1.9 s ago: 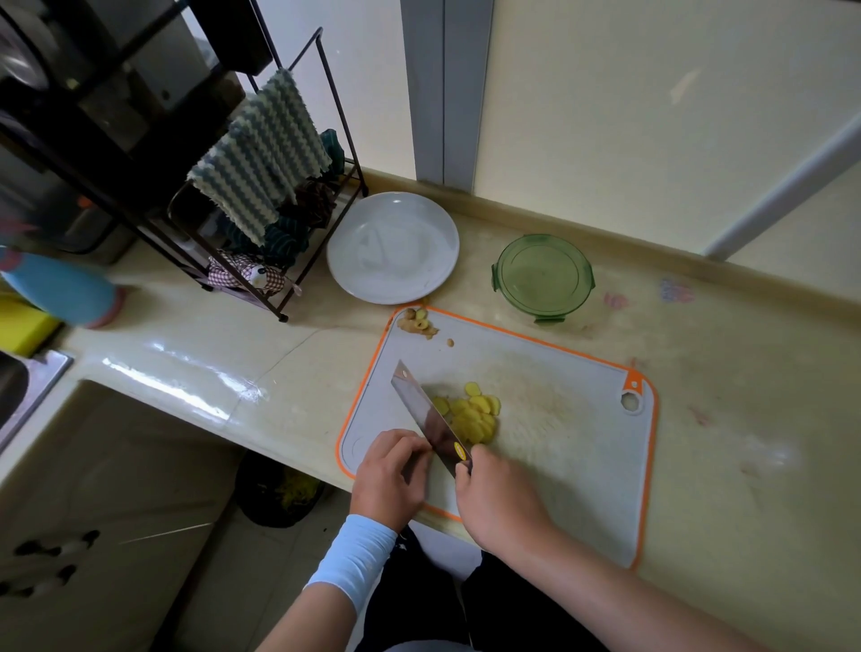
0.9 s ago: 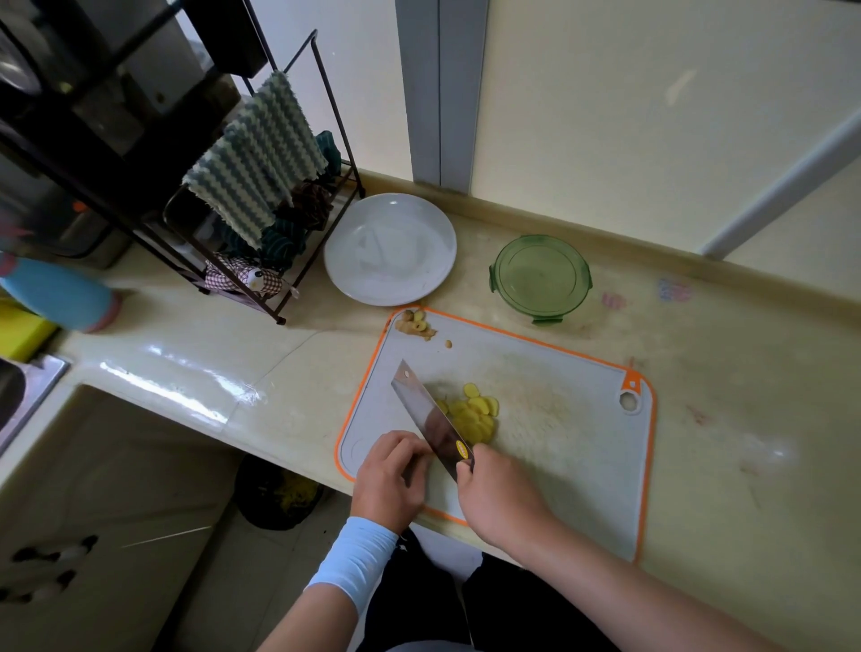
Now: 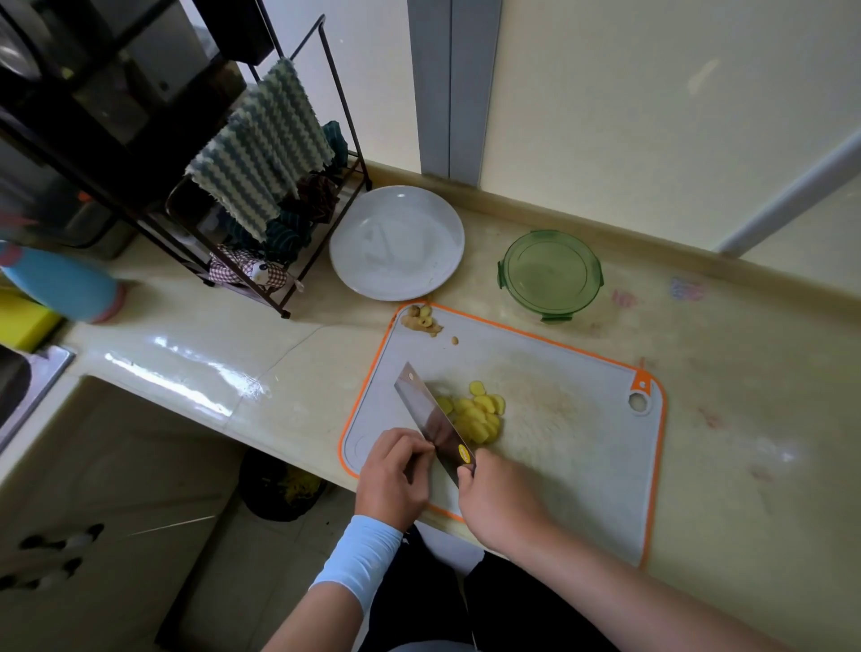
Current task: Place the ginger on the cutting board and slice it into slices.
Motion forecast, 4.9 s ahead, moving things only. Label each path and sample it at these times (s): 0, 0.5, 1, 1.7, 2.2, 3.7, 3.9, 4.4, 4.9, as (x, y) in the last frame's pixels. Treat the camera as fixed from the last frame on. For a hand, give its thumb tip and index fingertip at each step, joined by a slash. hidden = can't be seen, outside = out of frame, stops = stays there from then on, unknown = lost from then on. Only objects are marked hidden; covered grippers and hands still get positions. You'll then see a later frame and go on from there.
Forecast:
cleaver with black handle: (440, 426) (425, 415) (439, 408) (440, 423) (439, 422) (433, 430) (422, 423) (439, 406) (436, 426)
right hand: (463, 461)/(469, 474) (445, 451)/(454, 462) (463, 441)/(469, 453) (462, 458)/(469, 468) (464, 456)/(469, 471) (455, 467)/(464, 481) (443, 456)/(454, 465) (461, 438)/(469, 448) (460, 462)/(467, 474)

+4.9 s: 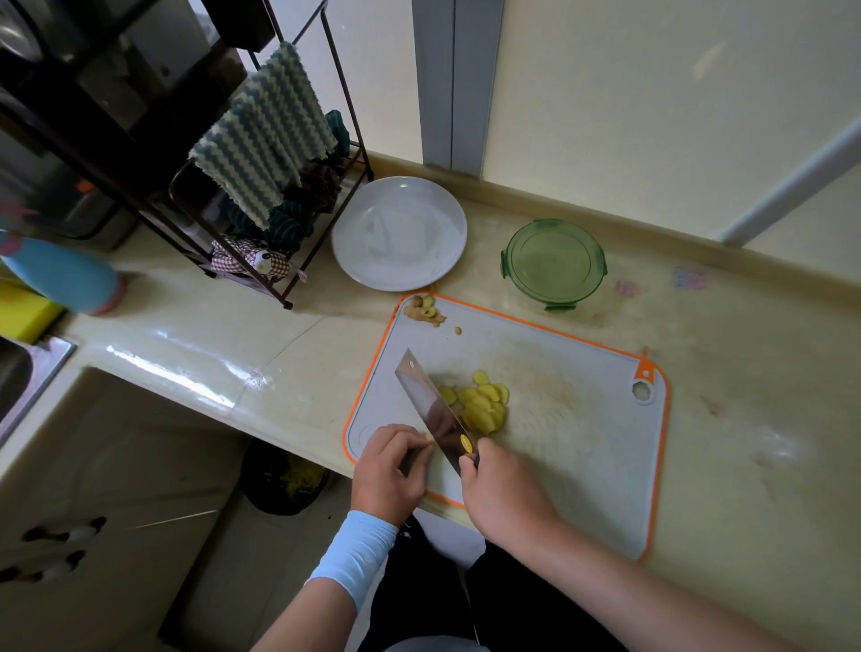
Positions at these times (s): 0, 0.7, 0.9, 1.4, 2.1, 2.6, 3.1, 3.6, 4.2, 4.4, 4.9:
cleaver with black handle: (440, 414) (450, 410) (449, 403) (454, 399) (430, 407) (429, 425) (473, 377) (523, 353) (512, 360) (456, 368) (432, 394)
small ginger piece: (432, 438) (429, 438) (426, 434) (432, 425) (397, 426) (395, 427) hidden hidden hidden hidden (404, 416)
left hand: (425, 449)/(424, 449) (417, 447)/(421, 445) (412, 440)/(419, 436) (436, 435)/(433, 419) (392, 434)/(402, 418) (401, 438)/(391, 429) (430, 435)/(425, 418) (445, 398)/(446, 383) (425, 401)/(445, 384) (397, 422)/(396, 409) (399, 419)/(398, 403)
right hand: (465, 450)/(471, 462) (471, 448)/(476, 461) (472, 440)/(477, 454) (477, 435)/(482, 446) (455, 444)/(463, 461) (454, 461)/(459, 480) (492, 414)/(497, 434) (550, 387)/(567, 408) (546, 389)/(564, 398) (488, 392)/(504, 406) (457, 430)/(466, 449)

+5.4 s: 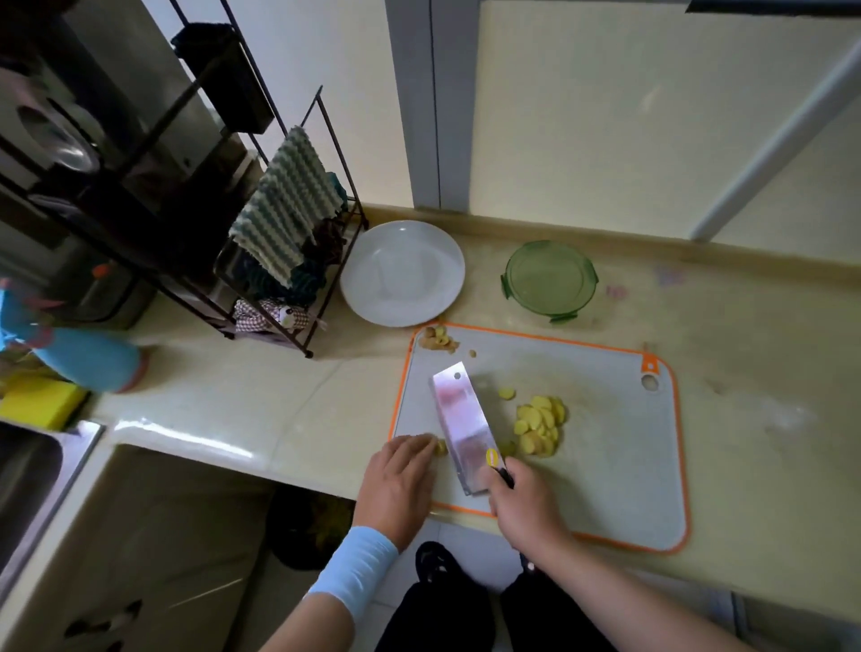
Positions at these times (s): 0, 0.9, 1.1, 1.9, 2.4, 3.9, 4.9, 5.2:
cleaver with black handle: (470, 433) (469, 440) (463, 432) (454, 430) (465, 452) (475, 402) (483, 373) (482, 373)
left hand: (430, 467)/(434, 443) (441, 485)/(433, 440) (441, 486)/(432, 441) (440, 481)/(426, 440) (436, 475)/(423, 438) (412, 414)/(413, 399) (373, 356)/(384, 363) (439, 394)/(437, 395)
right hand: (483, 470)/(497, 494) (492, 468)/(503, 493) (485, 459)/(502, 480) (466, 467)/(486, 475) (477, 491)/(499, 498) (518, 423)/(519, 413) (528, 387)/(536, 387) (516, 389)/(535, 400)

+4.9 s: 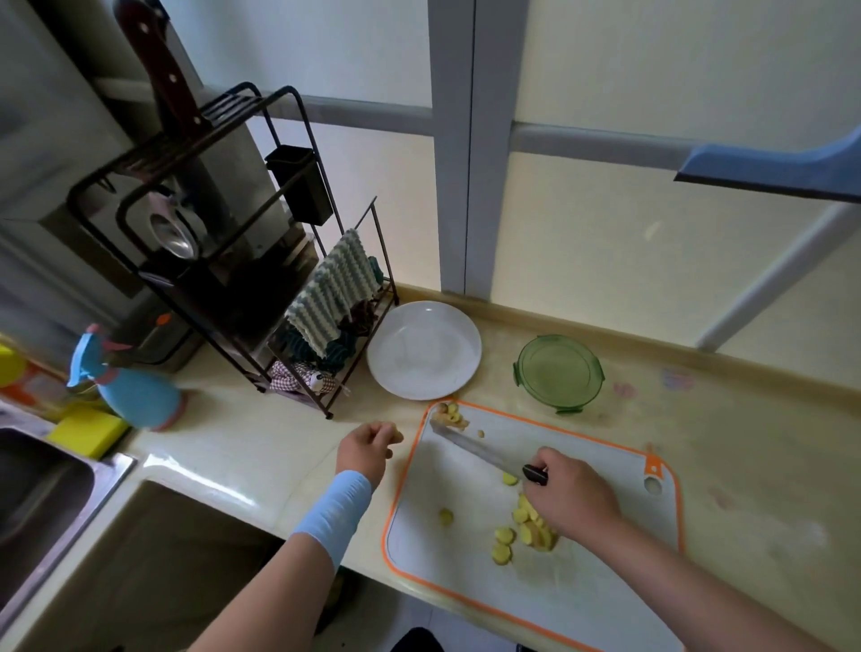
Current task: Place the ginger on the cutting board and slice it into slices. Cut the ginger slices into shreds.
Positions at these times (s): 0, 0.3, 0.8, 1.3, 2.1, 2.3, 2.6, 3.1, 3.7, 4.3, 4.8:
cleaver with black handle: (488, 456) (487, 455) (501, 448) (543, 445) (587, 463) stops
small ginger piece: (445, 516) (445, 516) (445, 516) (448, 493) (440, 443) stops
loose pile of ginger slices: (533, 524) (533, 524) (533, 524) (533, 524) (533, 524) (533, 524) (533, 524) (534, 519) (536, 512) (493, 487) (511, 485)
left hand: (388, 427)/(397, 435) (444, 471)/(442, 471) (453, 486)/(455, 471) (462, 494)/(463, 460) (545, 523)/(536, 471) (484, 498)/(484, 467) (456, 491)/(449, 483) (443, 439)/(451, 423) (523, 513)/(523, 482) (470, 496)/(462, 462) (520, 509)/(521, 494)
right hand: (529, 476)/(537, 477) (517, 477)/(535, 490) (528, 474)/(544, 487) (573, 479)/(584, 486) (634, 519)/(624, 497) (627, 523)/(621, 504) (537, 496)/(529, 468) (498, 464)/(489, 445) (535, 535)/(534, 484) (500, 482)/(503, 468) (534, 515)/(532, 496)

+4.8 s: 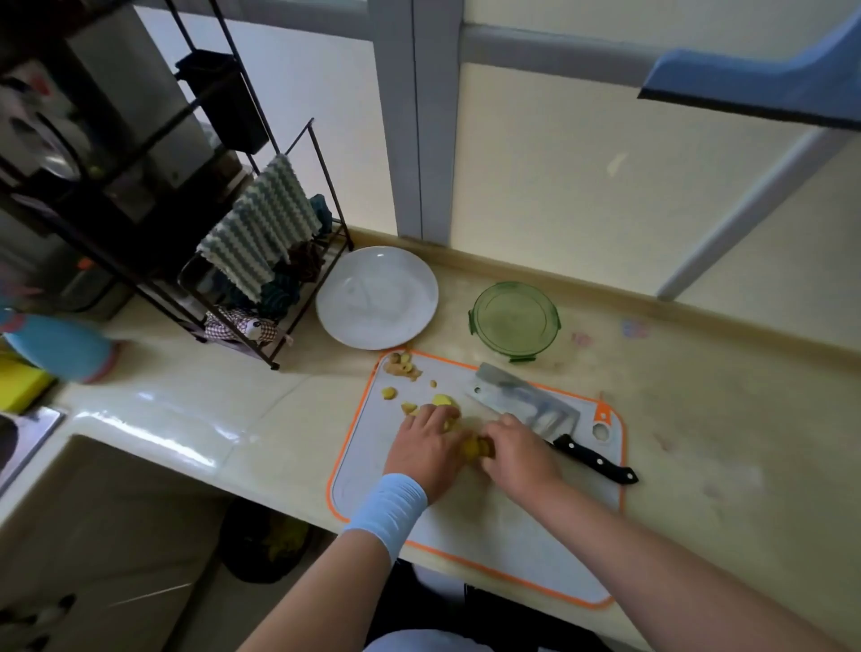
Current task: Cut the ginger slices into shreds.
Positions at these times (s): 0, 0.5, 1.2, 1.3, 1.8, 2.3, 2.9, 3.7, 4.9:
loose pile of ginger slices: (460, 433) (453, 425) (440, 424) stops
left hand: (466, 456)/(470, 442) (460, 446)/(457, 441) (455, 474)/(459, 459) (452, 476)/(451, 454) (471, 499)/(461, 470) (474, 506)/(471, 496) (468, 464)/(466, 439) (442, 467)/(444, 464) (481, 496)/(477, 476)
right hand: (481, 461)/(481, 443) (484, 449)/(486, 433) (479, 439)/(479, 440) (483, 454)/(482, 457) (490, 514)/(479, 508) (481, 456)/(482, 439) (482, 453)/(490, 452) (479, 490)/(484, 500) (487, 471)/(491, 471)

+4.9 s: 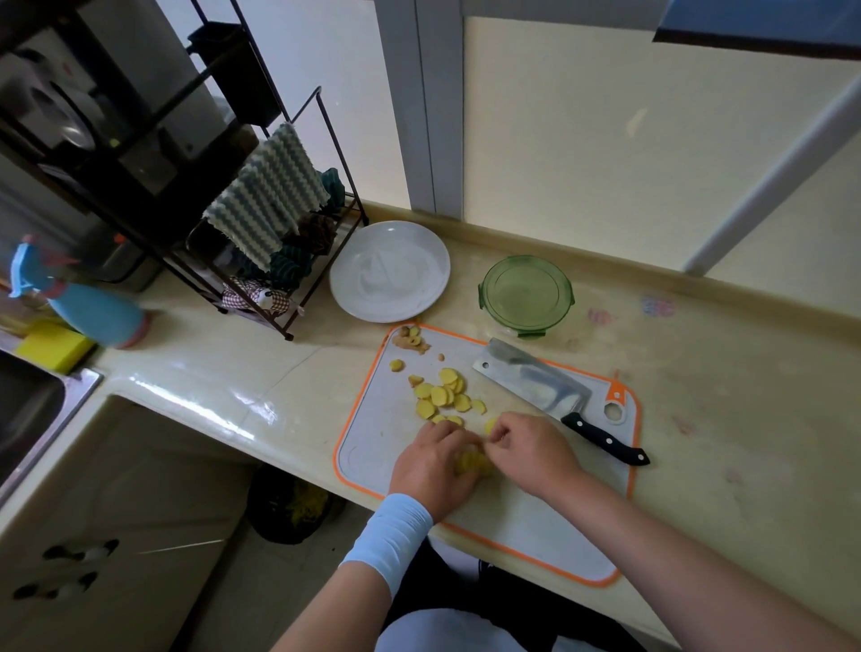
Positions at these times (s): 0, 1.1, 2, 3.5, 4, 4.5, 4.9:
left hand: (481, 468)/(478, 448) (479, 415)/(479, 415) (446, 436)/(449, 436) (497, 465)/(483, 452) (489, 468)/(483, 454) (433, 403)/(436, 386) (439, 399)/(434, 378)
right hand: (488, 444)/(492, 444) (498, 426)/(497, 415) (496, 453)/(498, 460) (508, 458)/(515, 477) (502, 456)/(500, 457) (459, 404)/(467, 392) (458, 400)/(460, 396)

